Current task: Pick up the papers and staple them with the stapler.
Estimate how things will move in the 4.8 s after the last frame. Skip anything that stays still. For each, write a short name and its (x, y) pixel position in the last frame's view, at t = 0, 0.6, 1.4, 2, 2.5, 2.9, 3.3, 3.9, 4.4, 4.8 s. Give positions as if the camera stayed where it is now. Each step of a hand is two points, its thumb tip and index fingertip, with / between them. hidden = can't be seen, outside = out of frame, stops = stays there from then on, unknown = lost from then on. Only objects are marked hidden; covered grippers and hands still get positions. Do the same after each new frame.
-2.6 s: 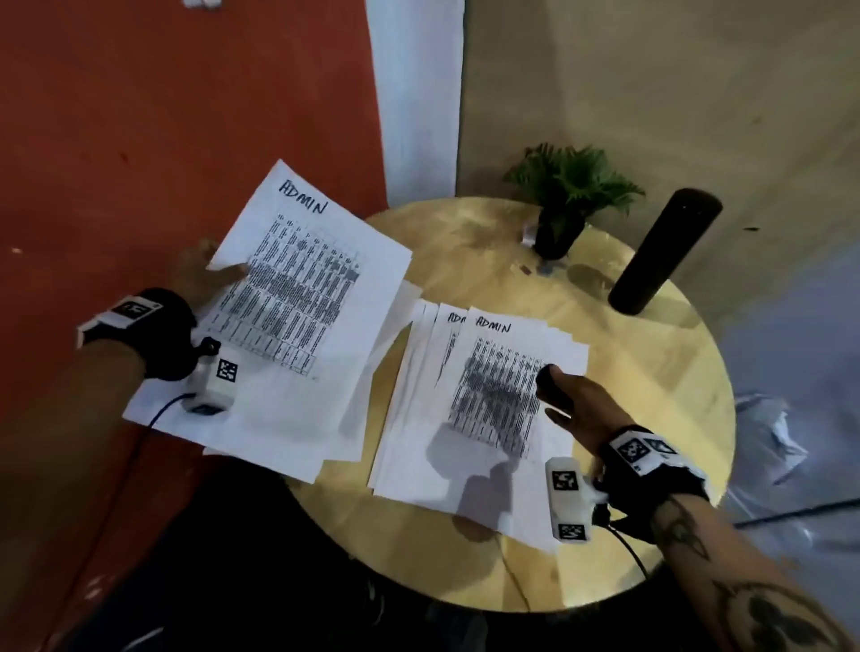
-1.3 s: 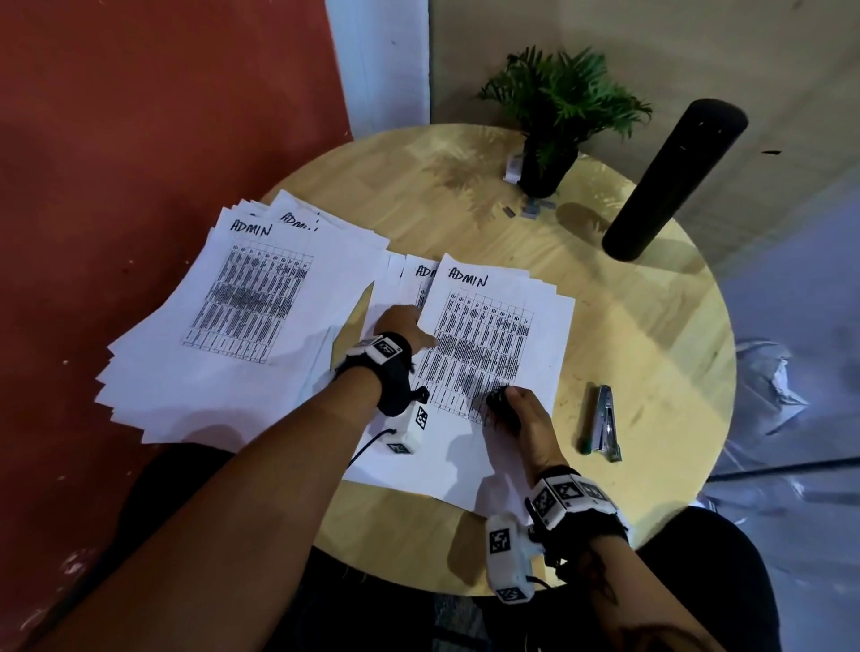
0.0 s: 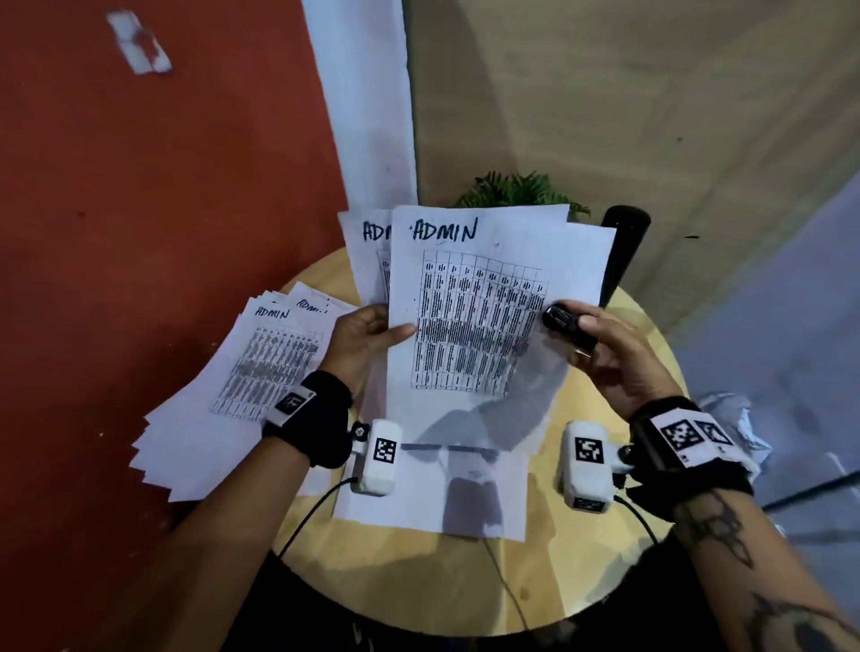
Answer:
white ADMIN paper set: (473, 329) (487, 304) (484, 233) (546, 300) (530, 328) (515, 319) (500, 319) (561, 351) (542, 355) (485, 323)
small black stapler tool: (568, 327) (634, 285) (784, 155) (498, 52) (502, 69) (493, 95) (474, 101) (485, 83) (537, 43) (590, 69)
left hand: (412, 334)/(410, 319) (364, 245)/(324, 196) (347, 61)/outside (420, 55)/outside (435, 52)/outside (451, 81)/outside (443, 91)/outside (453, 80)/outside (425, 117)/(429, 50) (412, 126)/(385, 82)
right hand: (589, 322)/(558, 300) (636, 305)/(624, 261) (812, 155)/(755, 109) (467, 104)/outside (479, 108)/outside (470, 119)/(431, 40) (468, 123)/(432, 62) (450, 80)/(444, 59) (473, 89)/outside outside/(558, 32)

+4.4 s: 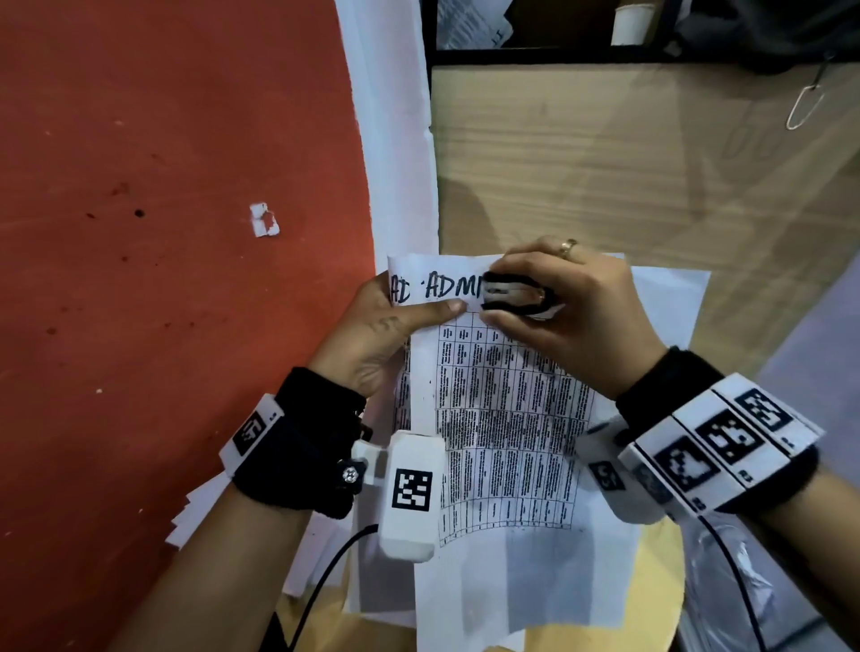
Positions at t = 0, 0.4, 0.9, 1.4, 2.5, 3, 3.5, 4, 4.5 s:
white ADMIN paper set: (511, 430) (489, 418) (467, 410) (488, 423) (447, 405) (452, 402) (457, 402) (472, 407) (488, 418)
small black stapler tool: (516, 294) (542, 302) (517, 300) (493, 300) (541, 316) (517, 297) (510, 303) (518, 303) (520, 293)
left hand: (463, 314)/(467, 284) (454, 311)/(443, 293) (468, 300)/(454, 283) (467, 307)/(449, 296) (413, 308)/(405, 291) (401, 313)/(374, 279) (458, 323)/(435, 281) (450, 331)/(435, 324) (476, 316)/(466, 312)
right hand: (487, 310)/(492, 270) (539, 270)/(527, 286) (458, 305)/(502, 289) (454, 307)/(492, 284) (533, 322)/(546, 299) (499, 307)/(487, 279) (494, 313)/(483, 283) (505, 314)/(486, 289) (463, 305)/(495, 286)

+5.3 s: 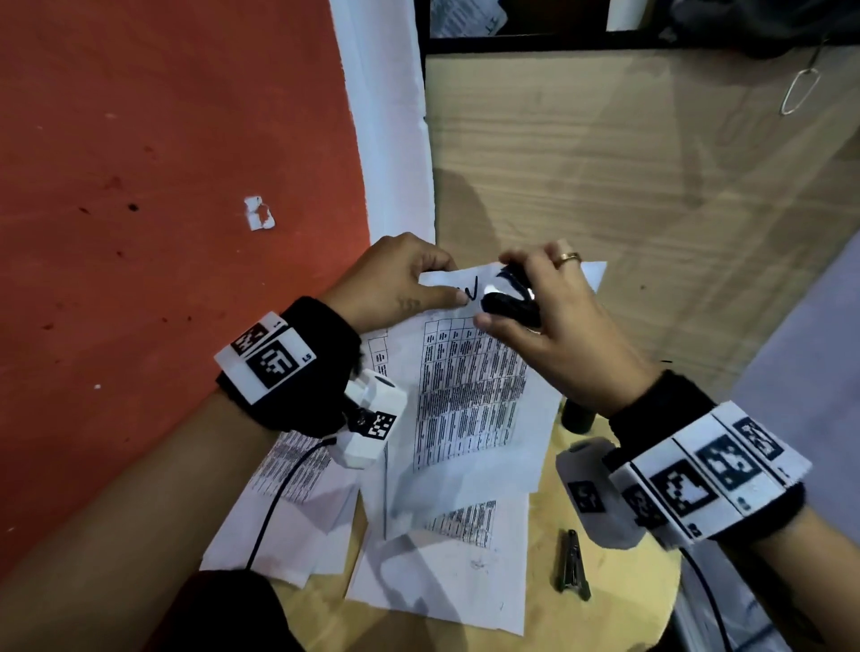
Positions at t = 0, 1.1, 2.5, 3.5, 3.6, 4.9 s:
white ADMIN paper set: (468, 397) (467, 410) (478, 397) (430, 400) stops
small black stapler tool: (511, 298) (486, 303) (514, 279) (535, 393) (533, 382) (508, 359)
left hand: (476, 297)/(461, 302) (481, 298)/(470, 298) (490, 285)/(481, 287) (437, 301)/(421, 313) (438, 307)/(417, 318) (381, 295)/(382, 280)
right hand: (472, 312)/(495, 259) (493, 312)/(488, 293) (467, 304)/(506, 279) (512, 412)/(521, 390) (510, 397)/(520, 373) (510, 383)/(497, 353)

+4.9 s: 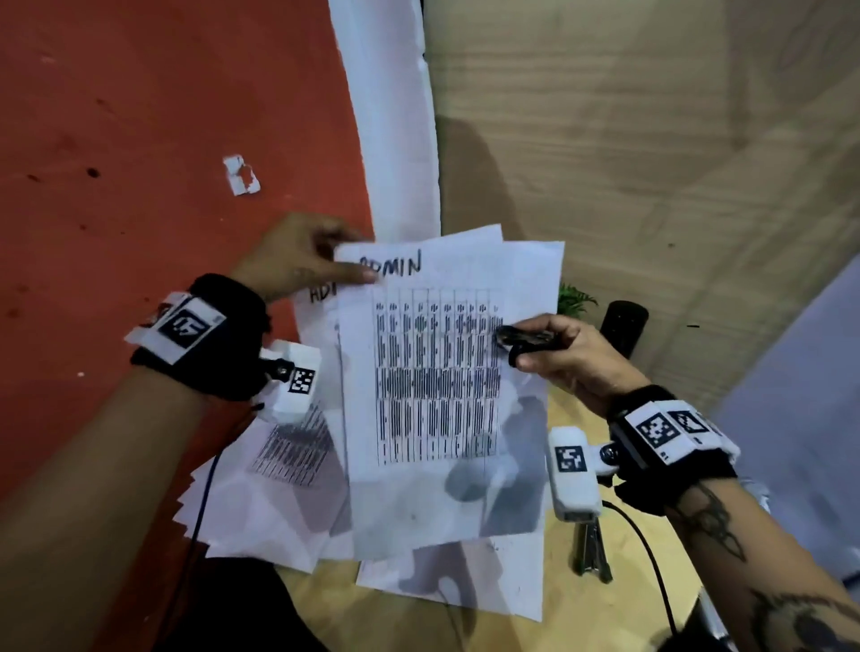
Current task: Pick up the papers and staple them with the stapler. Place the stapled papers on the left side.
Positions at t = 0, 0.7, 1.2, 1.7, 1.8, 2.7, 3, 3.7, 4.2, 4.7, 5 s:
white ADMIN paper set: (437, 387) (315, 397) (327, 423) (360, 422) (257, 607) stops
white ADMIN paper set: (464, 575) (464, 575) (464, 575) (464, 575) (464, 575) (464, 575) (464, 575) (537, 446) (522, 439) (508, 450) (495, 427)
small black stapler tool: (528, 341) (531, 433) (495, 496) (492, 462) (493, 459) (504, 526) (508, 527) (510, 528) (526, 513) (578, 382) (614, 359)
left hand: (376, 269)/(376, 250) (287, 368)/(264, 366) (293, 415)/(275, 403) (343, 468)/(334, 437) (381, 444)/(371, 422) (442, 503)/(408, 463) (453, 466)/(402, 451) (436, 448)/(412, 430) (436, 440)/(426, 429) (421, 385)/(415, 362) (423, 370)/(406, 348)
right hand: (532, 373)/(513, 333) (511, 432)/(526, 431) (503, 473)/(480, 482) (511, 446)/(475, 447) (513, 443)/(480, 442) (492, 519)/(494, 524) (498, 520)/(496, 524) (498, 524)/(496, 525) (520, 495)/(516, 502) (566, 378)/(567, 364) (641, 366)/(604, 323)

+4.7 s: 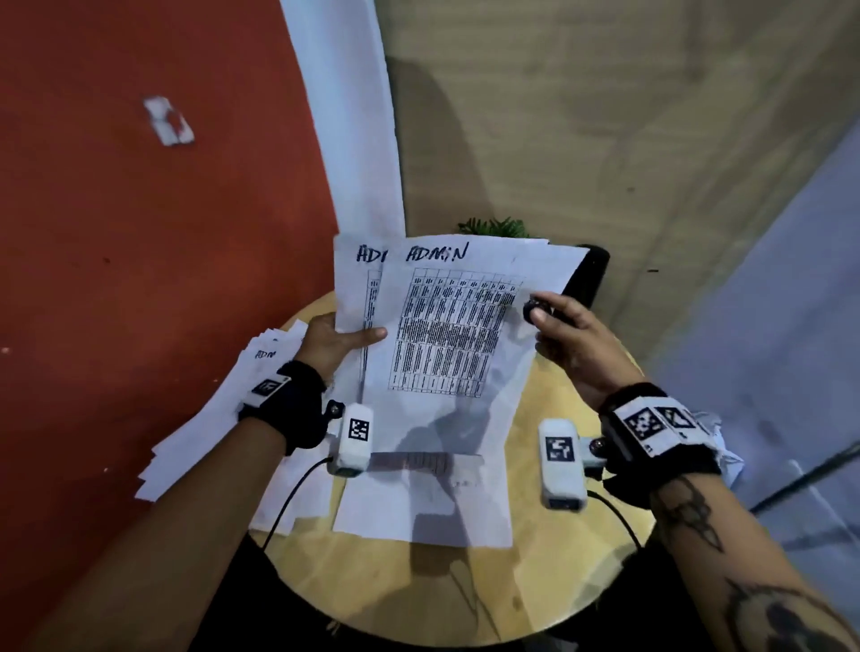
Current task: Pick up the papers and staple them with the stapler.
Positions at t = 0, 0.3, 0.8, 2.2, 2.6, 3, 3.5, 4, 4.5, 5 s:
white ADMIN paper set: (450, 343) (442, 319) (448, 319) (424, 354) (458, 398) (497, 361) (501, 371) (498, 367) (466, 395) (462, 390)
small black stapler tool: (539, 312) (571, 275) (603, 244) (556, 233) (568, 228) (615, 220) (643, 214) (499, 224) (484, 234) (476, 242)
left hand: (384, 336)/(377, 313) (380, 311)/(365, 297) (449, 204)/(424, 120) (452, 192)/(420, 212) (478, 211)/(450, 214) (451, 227)/(439, 228) (423, 234)/(414, 218) (481, 203)/(465, 211) (459, 220)/(447, 226) (455, 226)/(456, 217)
right hand: (525, 306)/(528, 297) (595, 273)/(561, 243) (665, 280)/(599, 211) (501, 292)/(508, 195) (500, 300)/(511, 196) (548, 286)/(548, 182) (571, 282)/(574, 178) (477, 263)/(485, 178) (471, 260)/(454, 200) (467, 245)/(465, 220)

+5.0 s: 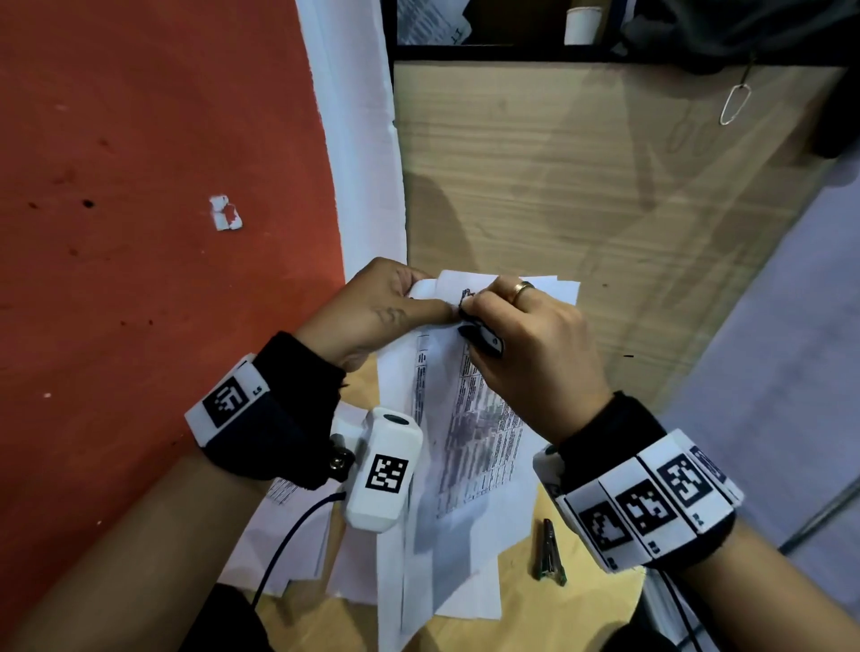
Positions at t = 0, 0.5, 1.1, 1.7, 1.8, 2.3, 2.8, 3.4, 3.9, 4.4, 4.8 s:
white ADMIN paper set: (470, 433) (473, 427) (457, 404) (439, 386) (440, 385) (439, 396) (444, 425) (432, 422) (431, 424) (439, 433) (433, 423)
small black stapler tool: (480, 331) (493, 324) (505, 334) (477, 334) (481, 333) (485, 325) (456, 316) (458, 321) (462, 320) (472, 312) (491, 303)
left hand: (465, 319)/(466, 312) (453, 324)/(465, 308) (442, 302)/(421, 296) (438, 308)/(430, 300) (437, 304)/(426, 301) (422, 301)/(403, 308) (445, 310)/(425, 315) (444, 316)/(440, 317) (440, 317)/(441, 317) (427, 310)/(443, 300) (429, 308)/(438, 307)
right hand: (473, 332)/(473, 316) (465, 332)/(469, 306) (476, 353)/(485, 314) (459, 369)/(451, 319) (462, 367)/(452, 317) (460, 353)/(455, 304) (446, 327)/(434, 285) (445, 328)/(437, 294) (448, 324)/(439, 298) (441, 333)/(452, 286) (495, 267)/(476, 287)

